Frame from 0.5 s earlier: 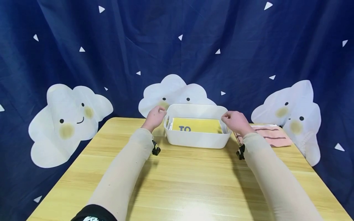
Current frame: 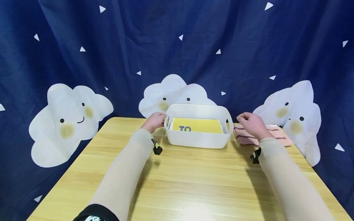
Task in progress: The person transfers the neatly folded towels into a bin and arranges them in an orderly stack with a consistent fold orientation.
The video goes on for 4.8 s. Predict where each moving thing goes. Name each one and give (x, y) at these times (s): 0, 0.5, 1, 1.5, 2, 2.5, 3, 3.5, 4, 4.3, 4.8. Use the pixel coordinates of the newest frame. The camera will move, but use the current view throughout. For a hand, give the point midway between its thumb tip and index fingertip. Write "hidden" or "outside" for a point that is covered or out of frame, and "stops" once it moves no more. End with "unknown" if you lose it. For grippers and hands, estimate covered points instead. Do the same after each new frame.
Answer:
pink folded towel with wavy stripes: (264, 136) (264, 136) (261, 135) (262, 138) (262, 142) (258, 152) (250, 159) (232, 164) (215, 166) (205, 166) (201, 166)
right hand: (238, 118) (252, 131) (255, 129) (252, 136) (251, 141) (250, 153) (241, 160) (224, 166) (207, 167) (198, 168) (193, 166)

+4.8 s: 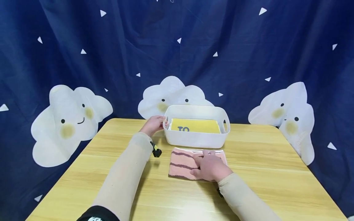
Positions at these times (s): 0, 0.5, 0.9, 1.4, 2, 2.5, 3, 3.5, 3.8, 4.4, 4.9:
pink folded towel with wavy stripes: (199, 165) (199, 165) (199, 165) (199, 165) (198, 165) (198, 165) (198, 164) (198, 157) (197, 153) (196, 146) (196, 130)
left hand: (164, 119) (163, 124) (166, 132) (169, 149) (171, 161) (169, 163) (169, 161) (167, 154) (165, 149) (164, 144) (165, 128)
right hand: (191, 165) (196, 163) (219, 150) (225, 157) (224, 162) (223, 165) (223, 163) (225, 156) (224, 150) (225, 143) (225, 128)

